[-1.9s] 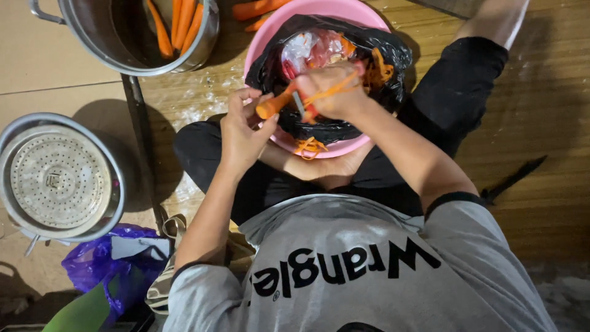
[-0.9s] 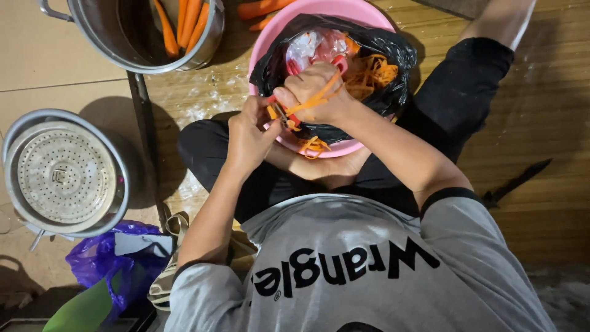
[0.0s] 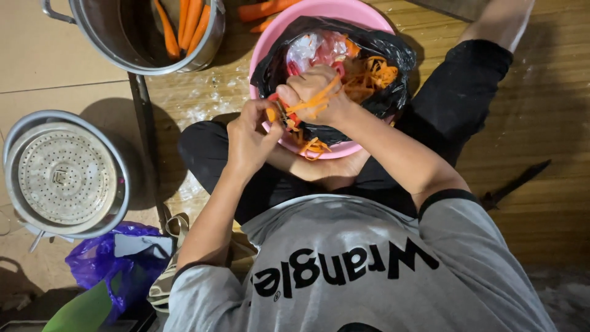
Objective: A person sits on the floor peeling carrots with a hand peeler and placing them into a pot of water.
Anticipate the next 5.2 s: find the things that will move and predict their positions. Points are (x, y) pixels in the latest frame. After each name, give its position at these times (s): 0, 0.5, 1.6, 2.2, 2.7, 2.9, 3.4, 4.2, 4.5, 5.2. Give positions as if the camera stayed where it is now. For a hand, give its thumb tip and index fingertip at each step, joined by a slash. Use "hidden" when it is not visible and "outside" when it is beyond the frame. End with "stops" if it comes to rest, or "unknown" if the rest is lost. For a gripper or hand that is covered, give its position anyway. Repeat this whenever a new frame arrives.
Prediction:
red hand peeler: (285, 112) (332, 86) (339, 111) (341, 118) (339, 95) (341, 79) (310, 112) (332, 82) (307, 103) (316, 99)
slender curved carrot: (274, 113) (268, 105) outside stops
thick tapered carrot: hidden hidden hidden outside (274, 12) (261, 65) (298, 113) (293, 88) (296, 102) (296, 99)
left hand: (277, 125)/(271, 109) (255, 134)/(241, 115) (297, 146)/(299, 141) outside (271, 25)/outside (230, 50)/(243, 17) (304, 117)/(295, 107) (303, 104)/(290, 69) (296, 117)/(292, 81) (295, 116)/(288, 87)
right hand: (283, 85)/(294, 95) (332, 61)/(345, 76) (331, 88)/(352, 95) (342, 92)/(357, 105) (337, 72)/(350, 89) (351, 56)/(354, 84) (304, 83)/(327, 96) (342, 51)/(353, 78) (306, 72)/(321, 85) (313, 63)/(327, 89)

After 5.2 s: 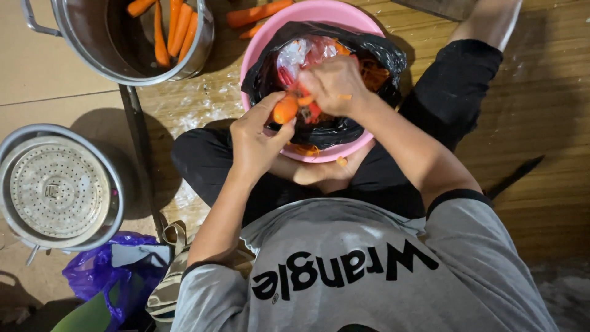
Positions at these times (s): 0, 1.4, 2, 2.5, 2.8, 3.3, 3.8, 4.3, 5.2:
red hand peeler: (309, 106) (316, 87) (315, 85) (279, 114) (300, 93) (320, 90) (303, 99) (282, 113) (276, 114)
thick tapered carrot: (288, 107) (280, 106) (276, 107) (266, 110) (275, 108) (276, 109) (273, 109) (263, 108) (268, 115)
left hand: (288, 124)/(279, 95) (279, 128)/(271, 94) (275, 127)/(261, 103) (273, 120)/(259, 93) (280, 125)/(265, 101) (276, 126)/(261, 104) (274, 125)/(259, 107) (270, 120)/(253, 99) (277, 128)/(261, 103)
right hand: (304, 71)/(319, 96) (313, 63)/(325, 78) (311, 73)/(328, 84) (275, 82)/(297, 97) (292, 69)/(318, 86) (321, 68)/(334, 84) (285, 89)/(307, 91) (276, 87)/(298, 99) (272, 87)/(291, 99)

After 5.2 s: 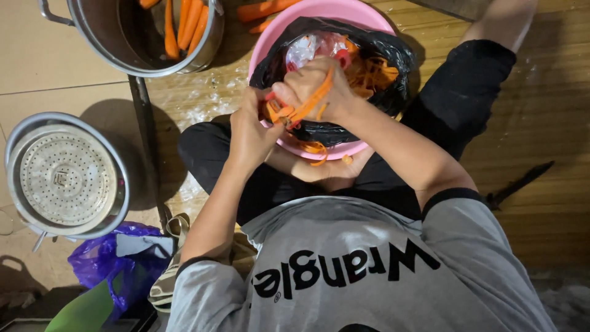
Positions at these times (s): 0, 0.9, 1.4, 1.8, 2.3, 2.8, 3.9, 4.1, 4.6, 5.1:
red hand peeler: (282, 111) (284, 109) (294, 99) (311, 81) (292, 101) (283, 111) (290, 108) (322, 83) (290, 100) (336, 116)
thick tapered carrot: (274, 111) (273, 112) (277, 105) (270, 96) (274, 113) (266, 105) (273, 114) (274, 103) (273, 116) (129, 36)
left hand: (283, 124)/(267, 98) (280, 124)/(266, 102) (282, 121)/(263, 103) (273, 121)/(246, 94) (283, 128)/(267, 107) (274, 119)/(263, 92) (277, 126)/(267, 107) (271, 128)/(256, 109) (276, 135)/(260, 121) (140, 53)/(108, 39)
right hand: (279, 82)/(298, 95) (279, 81)/(297, 91) (282, 95)/(300, 83) (314, 55)/(330, 82) (281, 93)/(296, 87) (277, 82)/(293, 90) (277, 99)/(291, 94) (322, 66)/(331, 71) (278, 94)/(293, 94) (331, 95)/(340, 95)

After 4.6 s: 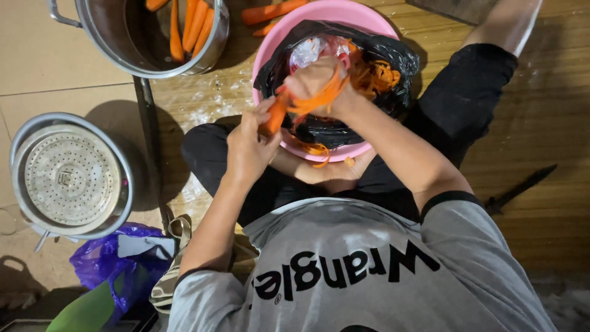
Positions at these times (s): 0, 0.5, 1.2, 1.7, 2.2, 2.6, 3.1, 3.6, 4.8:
red hand peeler: (291, 100) (338, 115) (339, 140) (350, 107) (317, 110) (335, 88) (319, 105) (336, 72) (333, 82)
thick tapered carrot: (275, 115) (131, 34) (188, 30) stops
medium tapered carrot: hidden outside outside (221, 8) (291, 109) (305, 125) (299, 112) (309, 95) (295, 106)
left hand: (277, 135)/(262, 120) (143, 52)/(110, 38) outside (208, 26)/(195, 5) (304, 117)/(294, 104) (315, 126)/(312, 118) (299, 118)/(299, 96) (324, 108)/(314, 77) (289, 129)/(279, 101)
right hand: (280, 94)/(295, 94) (332, 95)/(342, 95) (326, 124)/(334, 137) (344, 83)/(349, 107) (312, 83)/(334, 96) (334, 67)/(351, 82) (320, 78)/(330, 89) (342, 58)/(357, 71) (338, 58)/(351, 79)

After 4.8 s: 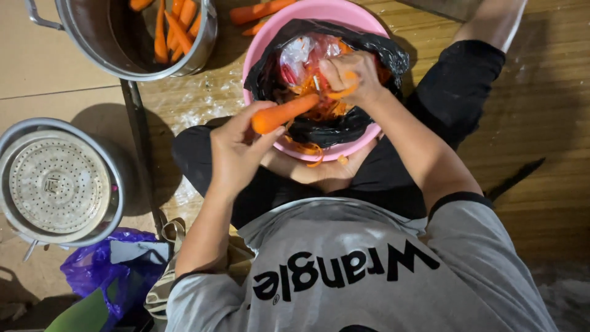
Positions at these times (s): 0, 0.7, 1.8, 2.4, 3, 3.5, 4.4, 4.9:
red hand peeler: (324, 85) (286, 114) (325, 84) (301, 96) (309, 94) (328, 84) (326, 78) (280, 115)
medium tapered carrot: (284, 112) (272, 116) (269, 103) (273, 108) (272, 108) (262, 105) (266, 107) (265, 117)
left hand: (279, 134)/(268, 106) (276, 126)/(264, 109) (264, 122)/(250, 97) (276, 125)/(261, 108) (272, 125)/(253, 111) (262, 125)/(240, 100) (266, 133)/(245, 110) (271, 129)/(261, 109)
right hand: (328, 61)/(341, 81) (283, 86)/(298, 99) (329, 57)/(341, 79) (295, 66)/(313, 80) (311, 66)/(327, 86) (330, 60)/(343, 76) (324, 53)/(338, 67) (276, 85)/(291, 96)

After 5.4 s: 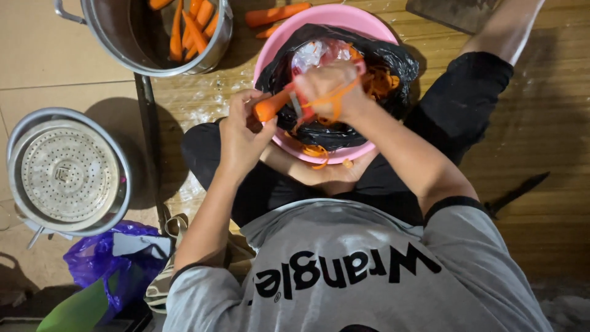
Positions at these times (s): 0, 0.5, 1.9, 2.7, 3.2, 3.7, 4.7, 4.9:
red hand peeler: (301, 102) (332, 85) (328, 93) (321, 96) (324, 90) (337, 125) (330, 118) (328, 104)
medium tapered carrot: (273, 105) (273, 108) (272, 107) (267, 111) (177, 64) (170, 35) stops
long straight carrot: (276, 15) (276, 15) (276, 15) (276, 15) (276, 15) (276, 15) (149, 70) (254, 100)
left hand: (272, 123)/(256, 94) (269, 127)/(256, 101) (271, 125)/(251, 106) (262, 129)/(252, 113) (182, 93)/(151, 80) (255, 31)/(255, 9) (97, 60)/(129, 32) (287, 100)/(258, 85)
right hand: (299, 81)/(314, 88) (334, 63)/(348, 78) (329, 72)/(341, 87) (318, 76)/(334, 92) (323, 73)/(337, 86) (329, 107)/(345, 110) (326, 101)/(341, 112) (324, 83)/(336, 96)

